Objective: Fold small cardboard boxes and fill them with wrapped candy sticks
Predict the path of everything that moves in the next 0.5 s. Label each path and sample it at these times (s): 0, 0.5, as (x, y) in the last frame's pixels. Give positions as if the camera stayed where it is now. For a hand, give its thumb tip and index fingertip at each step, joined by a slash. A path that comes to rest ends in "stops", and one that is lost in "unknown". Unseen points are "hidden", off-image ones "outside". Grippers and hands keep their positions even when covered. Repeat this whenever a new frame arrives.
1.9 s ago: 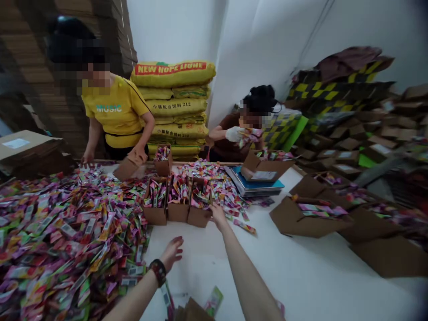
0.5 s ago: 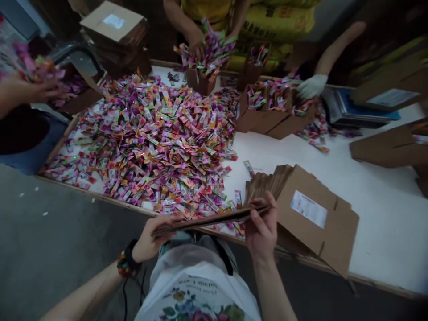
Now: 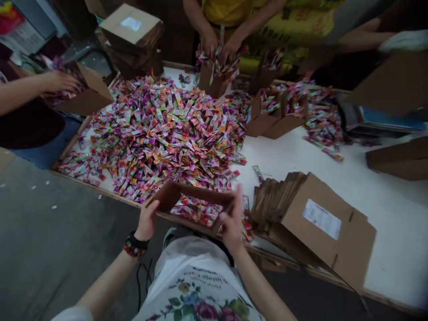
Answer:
left hand: (158, 198)/(163, 190) (174, 202)/(173, 205)
right hand: (217, 214)/(230, 189) (198, 205)/(202, 188)

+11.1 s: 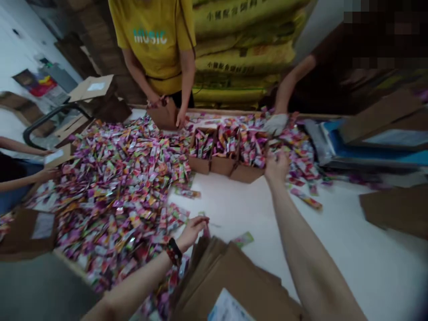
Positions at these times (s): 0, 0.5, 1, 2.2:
small cardboard box with white label: (241, 290) outside outside (68, 267)
left hand: (209, 220)/(211, 216) outside/(212, 269) outside (63, 267)/(60, 242)

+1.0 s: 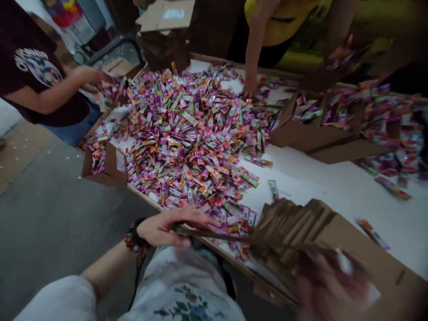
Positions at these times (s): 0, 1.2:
small cardboard box with white label: (257, 243) (179, 198)
left hand: (196, 249)/(216, 227) (174, 197)/(162, 178)

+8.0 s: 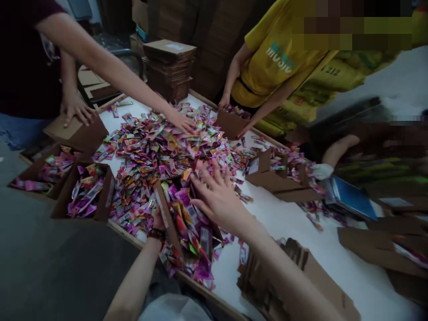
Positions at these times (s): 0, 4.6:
small cardboard box with white label: (84, 192) (342, 215)
right hand: (195, 199)/(193, 179) (333, 237)/(318, 225)

